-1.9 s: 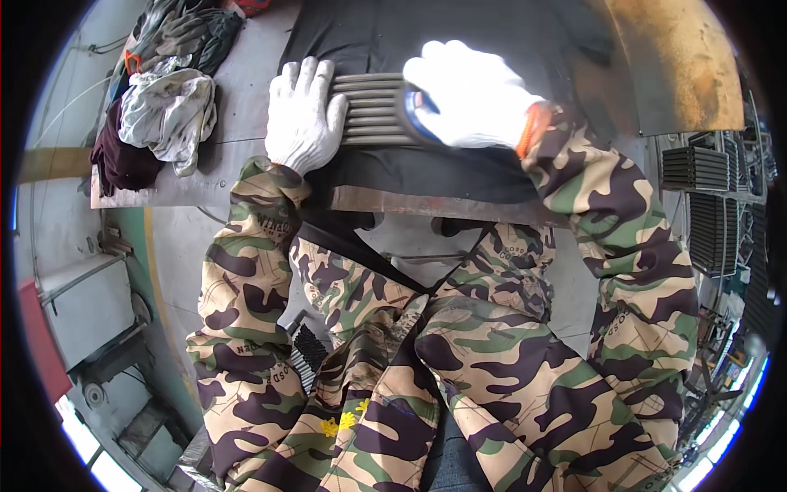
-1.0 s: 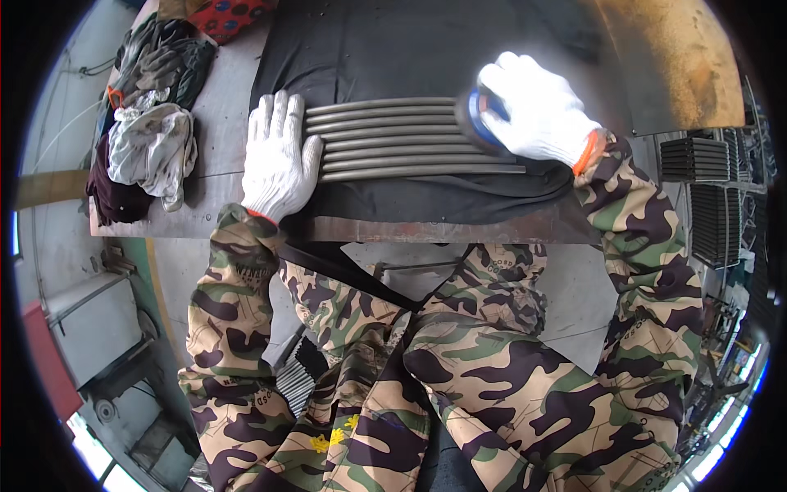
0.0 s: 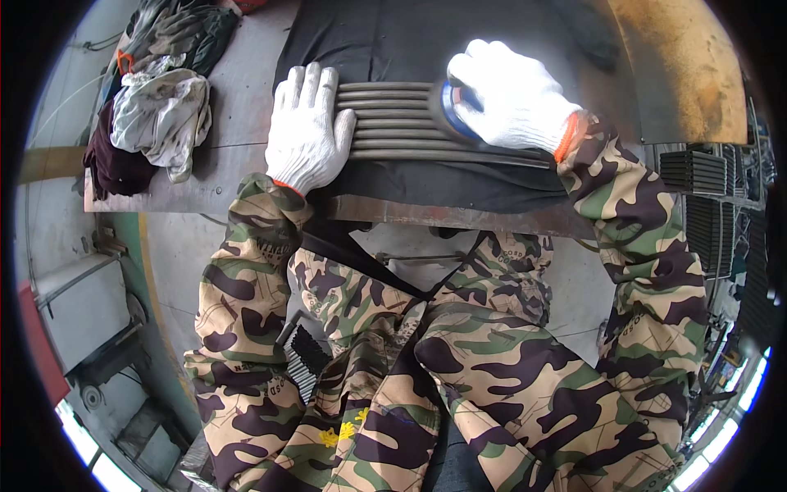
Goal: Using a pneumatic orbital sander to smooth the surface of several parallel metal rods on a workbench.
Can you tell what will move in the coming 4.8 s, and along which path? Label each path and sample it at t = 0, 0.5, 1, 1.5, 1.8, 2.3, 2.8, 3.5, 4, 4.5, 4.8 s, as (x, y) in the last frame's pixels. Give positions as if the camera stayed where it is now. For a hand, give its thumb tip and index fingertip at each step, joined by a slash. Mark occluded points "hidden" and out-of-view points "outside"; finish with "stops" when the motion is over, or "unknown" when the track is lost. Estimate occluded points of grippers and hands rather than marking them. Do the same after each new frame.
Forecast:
blue and orange orbital sander: (465, 108) (458, 87) (435, 122) (432, 111) (419, 110) (497, 108) (384, 109) (467, 100) (516, 107) (493, 116) (437, 105)
bunch of parallel metal rods: (424, 123) (424, 121) (396, 114) (400, 119) (386, 118) (418, 122) (383, 139) (426, 126) (420, 127) (424, 133) (411, 133)
left hand: (345, 111)/(328, 70) (351, 106)/(334, 66) (341, 96)/(323, 60) (343, 104)/(324, 66) (347, 104)/(335, 65) (338, 109)/(322, 70) (335, 112)/(330, 69) (344, 116)/(329, 73) (321, 115)/(308, 75) (325, 127)/(310, 86) (330, 124)/(314, 82)
right hand: (462, 87)/(462, 67) (457, 68)/(458, 48) (433, 100)/(429, 76) (425, 91)/(422, 69) (413, 95)/(411, 73) (497, 91)/(495, 71) (387, 84)/(385, 66) (464, 81)/(465, 61) (507, 94)/(506, 76) (490, 103)/(490, 88) (422, 87)/(421, 66)

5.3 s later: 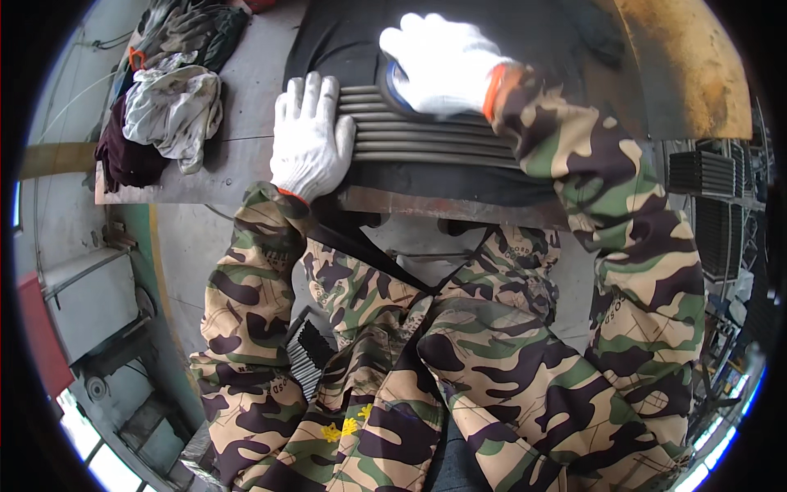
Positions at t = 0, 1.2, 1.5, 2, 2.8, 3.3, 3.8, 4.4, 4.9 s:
blue and orange orbital sander: (406, 86) (608, 94) (608, 98) (629, 91) stops
bunch of parallel metal rods: (424, 132) (423, 133) (416, 141) (437, 129) (424, 93) (427, 89) stops
left hand: (343, 120)/(328, 80) (318, 125)/(306, 84) (314, 132)/(304, 88) (343, 143)/(322, 86) (349, 132)/(350, 56) (353, 130)/(336, 53) (355, 122)/(326, 51) (355, 101)/(333, 49) (342, 101)/(328, 50)
right hand: (399, 71)/(392, 51) (606, 83)/(610, 67) (608, 84)/(614, 73) (501, 146)/(509, 88) (486, 129)/(482, 59) (499, 110)/(500, 51) (572, 125)/(583, 90) (603, 134)/(610, 98) (591, 144)/(599, 104)

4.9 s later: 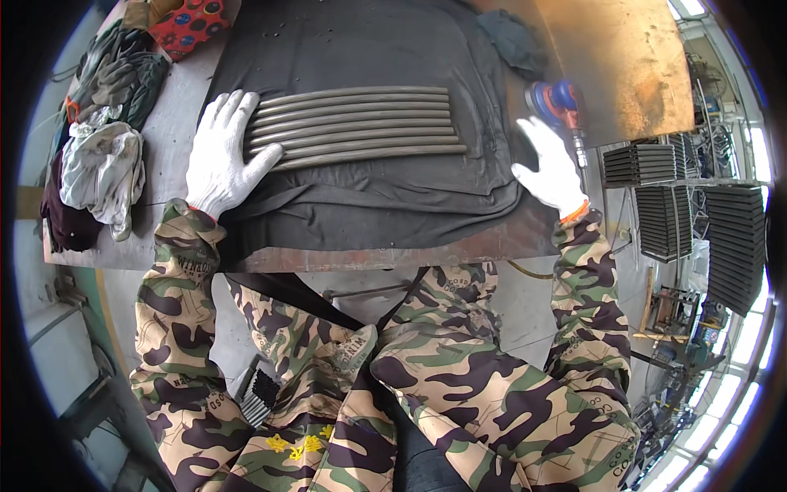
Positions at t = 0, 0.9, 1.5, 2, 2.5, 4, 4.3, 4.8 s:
bunch of parallel metal rods: (350, 124) (354, 126) (340, 126) (358, 133) (359, 137) (364, 144) (350, 146) (356, 138)
left hand: (265, 147)/(249, 93) (275, 145)/(256, 93) (274, 135)/(256, 93) (277, 155)/(252, 96) (256, 171)/(248, 120) (250, 159)/(247, 111) (255, 158)/(251, 108) (244, 149)/(228, 98)
right hand: (520, 161)/(527, 121) (497, 161)/(512, 124) (373, 143)/(381, 89) (333, 145)/(337, 88) (269, 169)/(267, 109) (291, 143)/(291, 95) (413, 121)/(416, 78) (243, 162)/(235, 116)

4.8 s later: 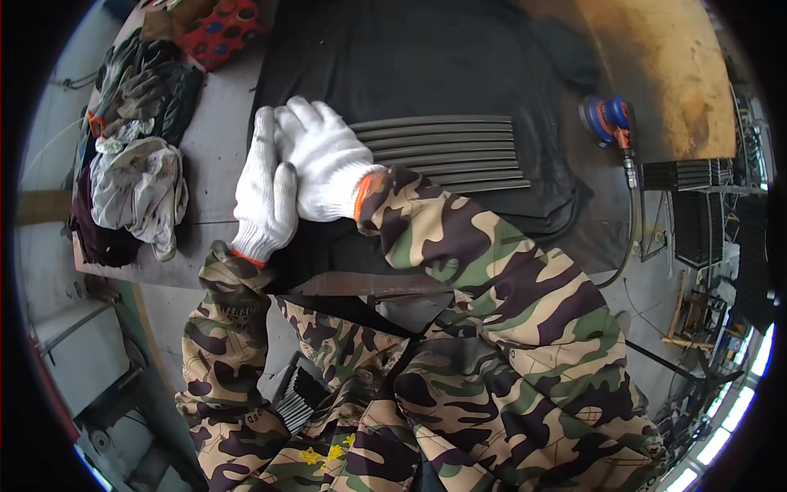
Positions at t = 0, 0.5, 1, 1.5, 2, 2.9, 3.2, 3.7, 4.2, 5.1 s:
bunch of parallel metal rods: (403, 153) (393, 151) (385, 149) (406, 146) (401, 150) (395, 156) (402, 154) (400, 153) (389, 159) hidden
left hand: (288, 167)/(266, 114) (310, 149)/(291, 107) (317, 138)/(298, 100) (308, 142)/(294, 103) (317, 154)/(302, 103) (316, 180)/(297, 126) (298, 176)/(287, 128) (274, 166)/(261, 125) (294, 180)/(268, 128) unknown
right hand: (287, 177)/(276, 131) (462, 146)/(465, 95) (406, 184)/(405, 121) (325, 212)/(324, 148) (422, 185)/(428, 123) (442, 173)/(453, 114) (356, 185)/(350, 126) (280, 201)/(270, 140) (421, 150)/(421, 94) (539, 133)/(537, 109)

